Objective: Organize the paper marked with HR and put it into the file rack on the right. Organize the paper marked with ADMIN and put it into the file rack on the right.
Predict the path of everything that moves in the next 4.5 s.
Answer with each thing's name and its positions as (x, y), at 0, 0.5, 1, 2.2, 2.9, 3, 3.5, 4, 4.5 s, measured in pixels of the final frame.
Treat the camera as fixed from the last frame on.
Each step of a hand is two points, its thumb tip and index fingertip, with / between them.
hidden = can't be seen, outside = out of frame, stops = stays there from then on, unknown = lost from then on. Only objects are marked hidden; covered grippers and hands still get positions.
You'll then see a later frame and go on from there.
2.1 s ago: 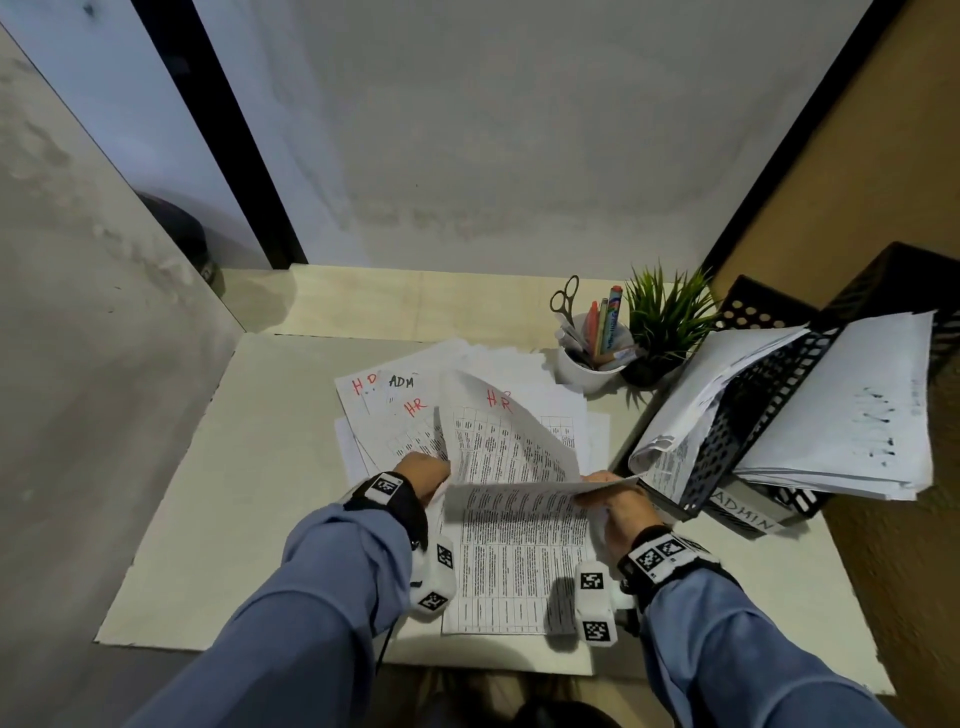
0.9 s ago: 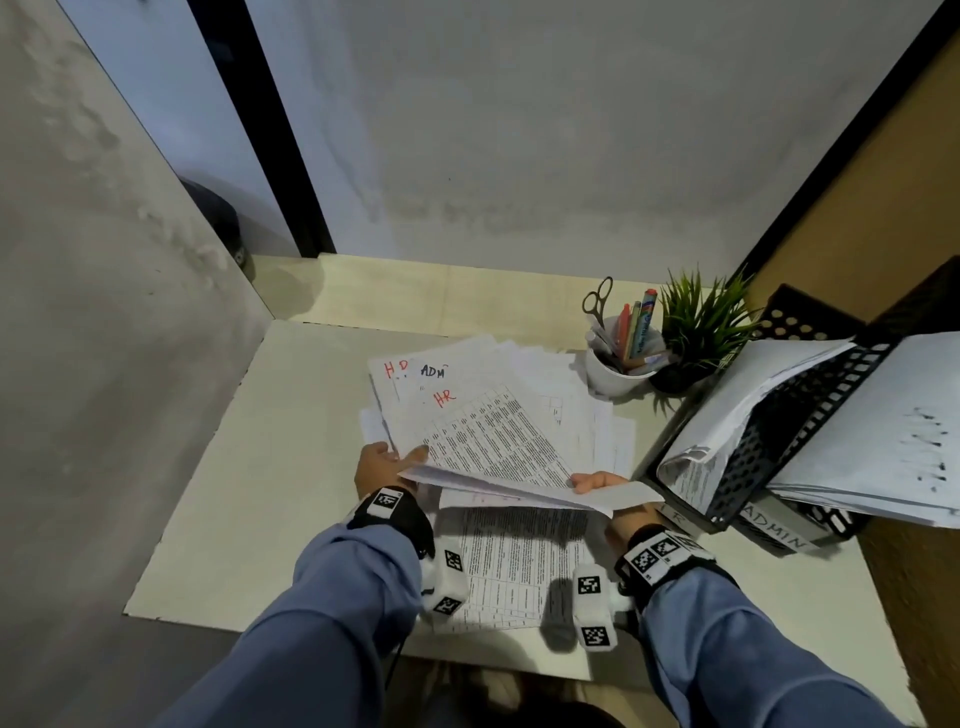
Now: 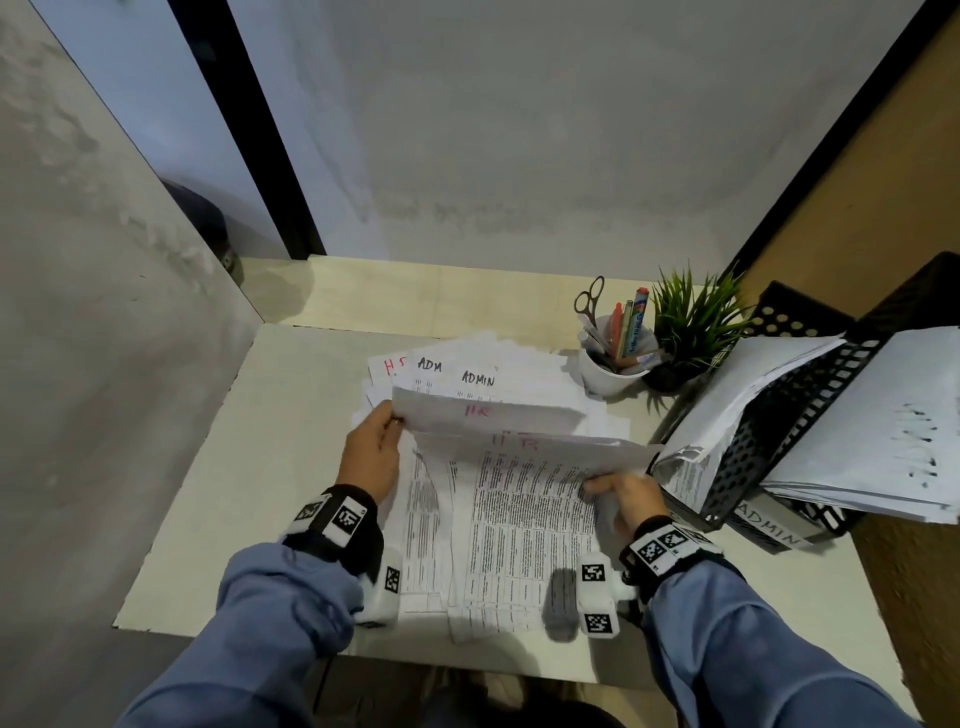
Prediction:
printed sheets marked HR: (513, 510) (511, 432) (502, 439) (710, 345) (763, 377) (750, 379) hidden hidden hidden
printed sheets marked ADMIN: (465, 381) (465, 381) (465, 381) (465, 381) (465, 381) (465, 381) (516, 465) (512, 481) (500, 484)
thick curled stack of papers: (723, 405) (723, 405) (723, 405) (758, 376) (758, 402) (757, 394) (722, 399) stops
left hand: (393, 423)/(408, 420) (464, 405)/(452, 384) (458, 401)/(446, 383) (670, 306)/(672, 320) (733, 395)/(721, 391) (747, 383)/(718, 379) (446, 462)/(420, 458) (443, 494)/(442, 485) (393, 483)/(419, 470)
right hand: (583, 492)/(584, 482) (556, 415)/(562, 390) (543, 415)/(553, 390) (745, 414)/(743, 395) (737, 426)/(748, 403) (736, 418)/(747, 404) (569, 485)/(572, 508) (553, 508)/(567, 479) (568, 488)/(563, 476)

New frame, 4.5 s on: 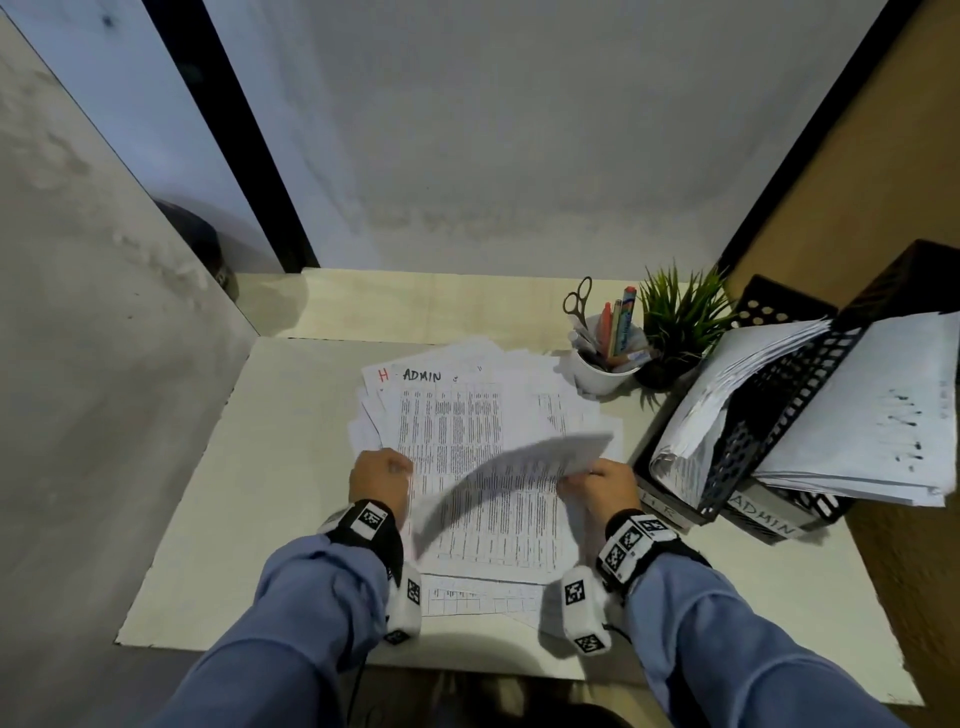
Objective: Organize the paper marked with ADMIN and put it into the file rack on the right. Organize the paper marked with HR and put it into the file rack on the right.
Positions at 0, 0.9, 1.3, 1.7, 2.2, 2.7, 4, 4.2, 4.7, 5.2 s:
printed sheets marked ADMIN: (492, 483) (490, 481) (502, 515) (505, 463) (510, 413) (703, 323) (917, 400) hidden hidden hidden
thick paper stack with black writing: (878, 413) (878, 413) (878, 413) (878, 413) (878, 413) (878, 413) (875, 393) (866, 403) (870, 414) (870, 414)
left hand: (390, 489)/(416, 475) (404, 485)/(414, 475) (407, 521)/(423, 506) (428, 423)/(443, 440) (463, 419)/(454, 399) (586, 312)/(557, 354) (844, 475)/(844, 415) (773, 421)/(800, 389) (424, 484)/(400, 482) (443, 469)/(435, 485)
right hand: (564, 487)/(558, 475) (585, 479)/(583, 485) (566, 486)/(562, 475) (547, 450)/(567, 449) (564, 443)/(563, 424) (801, 363)/(809, 342) (917, 443)/(926, 396) (948, 386)/outside (567, 450)/(566, 419) (559, 476)/(556, 480)

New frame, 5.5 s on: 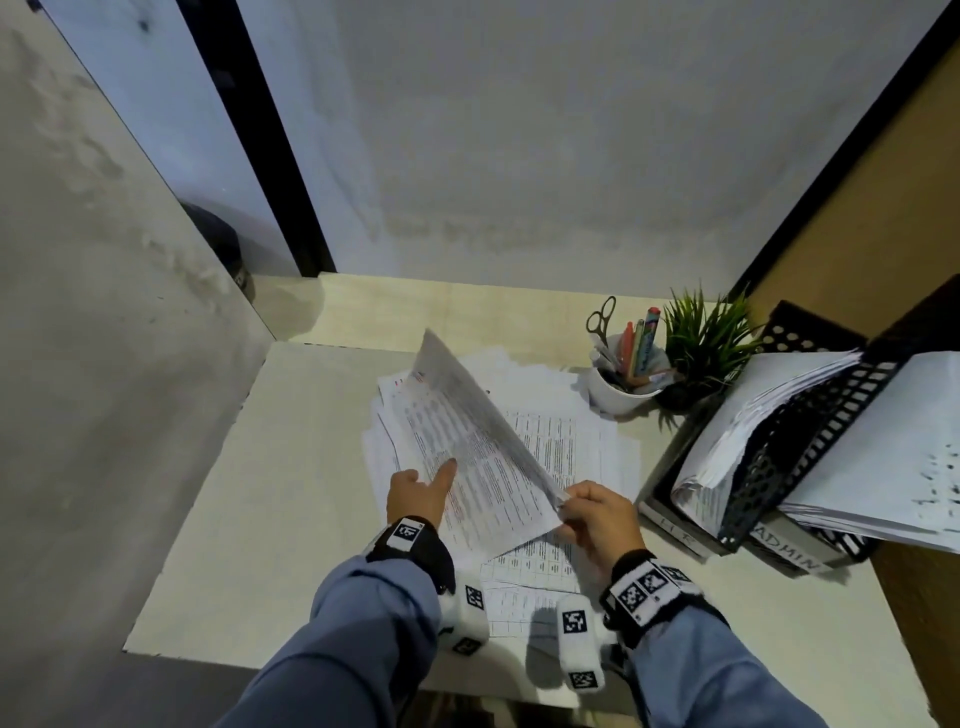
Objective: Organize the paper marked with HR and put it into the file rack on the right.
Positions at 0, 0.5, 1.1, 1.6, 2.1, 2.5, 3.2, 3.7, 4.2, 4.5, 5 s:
printed sheets marked HR: (480, 458) (510, 483) (530, 503) (529, 508) (525, 517) (512, 509) (510, 505) (517, 517) (515, 507) (512, 432) (508, 449)
left hand: (456, 458)/(418, 474) (458, 463)/(423, 450) (457, 494)/(477, 479) (460, 447)/(443, 465) (461, 477)/(454, 472) (437, 465)/(390, 423) (418, 426)/(424, 433) (426, 484)/(448, 472) (436, 428)/(454, 448) (453, 442)/(457, 417) (457, 491)/(451, 490)
right hand: (565, 520)/(566, 510) (597, 561)/(610, 545) (572, 495)/(605, 452) (593, 522)/(603, 500) (593, 488)/(597, 474) (603, 485)/(600, 466) (584, 491)/(586, 451) (586, 494)/(587, 489) (586, 488)/(593, 466) (568, 416)/(572, 394) (563, 485)/(558, 477)

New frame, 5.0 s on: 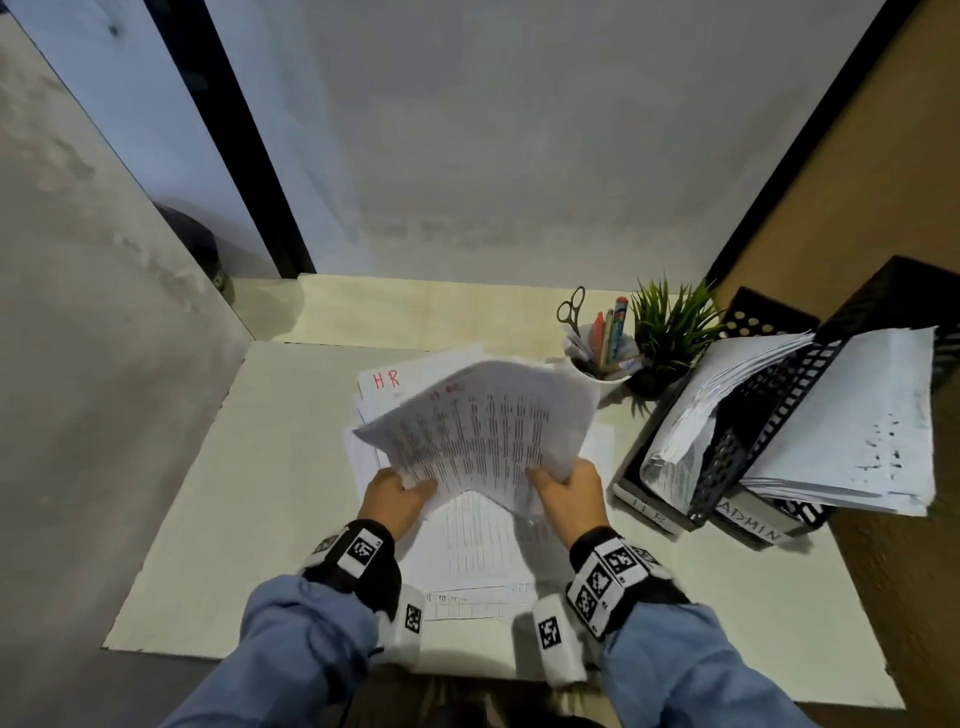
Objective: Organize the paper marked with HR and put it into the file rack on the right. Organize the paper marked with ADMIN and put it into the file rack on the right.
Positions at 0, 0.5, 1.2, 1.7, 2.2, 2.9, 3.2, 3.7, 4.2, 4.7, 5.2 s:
printed sheets marked HR: (483, 435) (614, 302) (799, 328) (806, 352) (744, 346) (705, 404) hidden hidden hidden hidden hidden
printed sheets marked ADMIN: (473, 540) (473, 540) (473, 540) (473, 540) (473, 540) (473, 540) (473, 540) (484, 477) (471, 472) (476, 481) (471, 385)
thick curled stack of papers: (694, 405) (723, 381) (770, 404) (735, 428) (756, 400) (741, 372) (707, 393) stops
left hand: (434, 478)/(429, 478) (536, 319)/(523, 350) (759, 305)/(753, 328) (748, 401)/(778, 364) (708, 367)/(716, 354) (687, 352)/(673, 341) (451, 455)/(436, 448) (414, 480)/(400, 467) (422, 477)/(404, 473) (392, 465)/(401, 450) (423, 406)/(417, 390)
right hand: (534, 466)/(529, 458) (687, 393)/(751, 401) (782, 406)/(763, 380) (751, 418)/(751, 408) (776, 412)/(763, 379) (724, 410)/(760, 371) (629, 412)/(620, 380) (538, 504)/(540, 489) (534, 456)/(537, 456) (548, 469)/(545, 456) (540, 398)/(545, 377)

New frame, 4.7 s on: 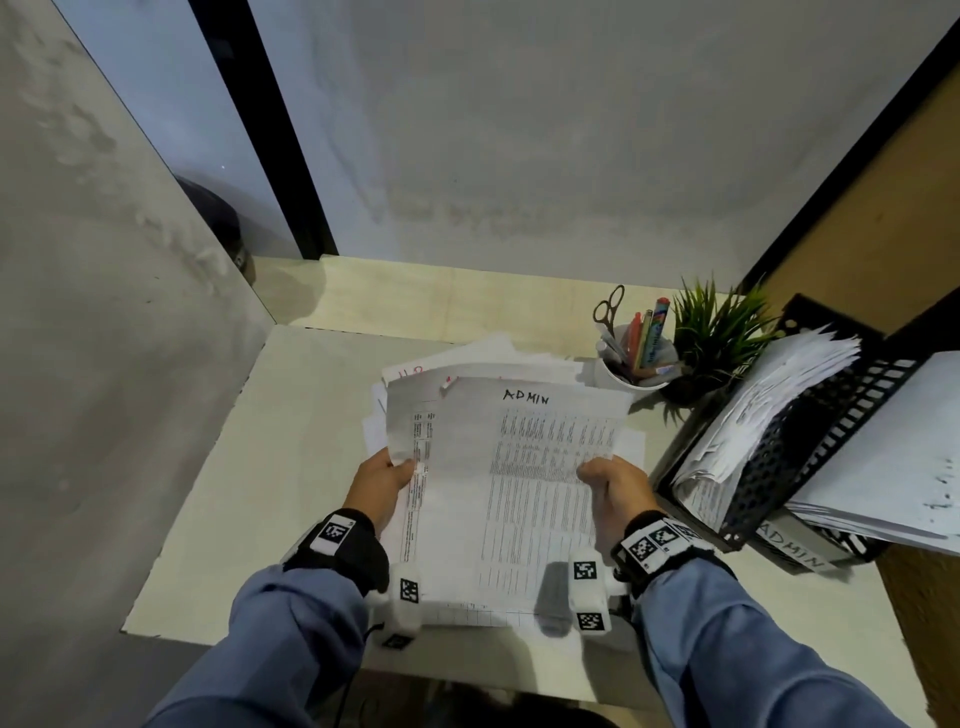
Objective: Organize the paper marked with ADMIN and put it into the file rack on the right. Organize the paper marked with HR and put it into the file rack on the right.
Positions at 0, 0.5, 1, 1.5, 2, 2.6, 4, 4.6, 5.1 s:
printed sheets marked ADMIN: (507, 495) (516, 403) (572, 438) outside outside (903, 419) (914, 453) stops
printed sheets marked HR: (405, 372) (405, 372) (405, 372) (405, 372) (405, 372) (405, 372) (491, 444) (511, 492) (519, 509)
thick paper stack with black writing: (897, 447) (897, 447) (897, 447) (884, 448) (898, 474) (841, 494) (890, 535) stops
left hand: (415, 464)/(424, 448) (453, 411)/(448, 394) (498, 432)/(482, 456) (861, 368)/(908, 330) (929, 462)/outside (867, 514)/(868, 464) (425, 493)/(437, 484) (439, 504)/(466, 489) (463, 434)/(453, 433)
right hand: (577, 478)/(574, 464) (578, 409)/(586, 387) (627, 450)/(621, 426) (935, 488)/outside outside (943, 485)/outside (570, 506)/(565, 488) (554, 488)/(560, 454) (581, 516)/(583, 510)

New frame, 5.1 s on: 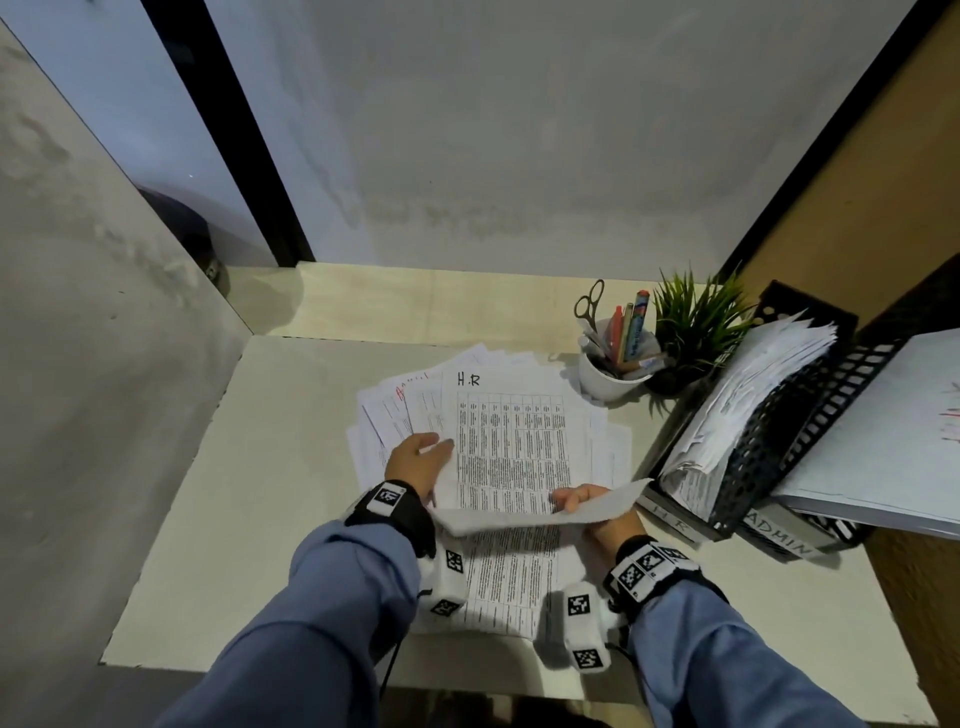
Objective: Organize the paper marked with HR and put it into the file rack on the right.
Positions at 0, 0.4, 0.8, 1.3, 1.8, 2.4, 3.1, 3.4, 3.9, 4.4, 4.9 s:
printed sheets marked HR: (510, 510) (513, 500) (505, 475) (505, 489) (503, 509) (500, 416) (571, 350) (733, 303) (888, 330) (895, 356) (888, 351)
thick curled stack of papers: (732, 402) (732, 402) (732, 402) (732, 402) (732, 402) (732, 402) (732, 402) (776, 367) (803, 399) (814, 422) (751, 445)
left hand: (449, 437)/(439, 437) (441, 484)/(459, 468) (437, 479)/(455, 463) (396, 468)/(403, 439) (403, 505)/(424, 491) (446, 416)/(436, 398) (472, 370)/(439, 305) (587, 304)/(608, 197) (712, 292)/(793, 195) (774, 375)/(807, 308) (782, 379)/(817, 327)
right hand: (571, 514)/(573, 508) (585, 496)/(578, 482) (580, 463)/(584, 458) (591, 478)/(589, 473) (570, 488)/(569, 480) (571, 411)/(571, 387) (651, 359)/(691, 324) (704, 406)/(731, 404) (813, 412)/(854, 398) (822, 388)/(809, 339) (792, 399)/(829, 350)

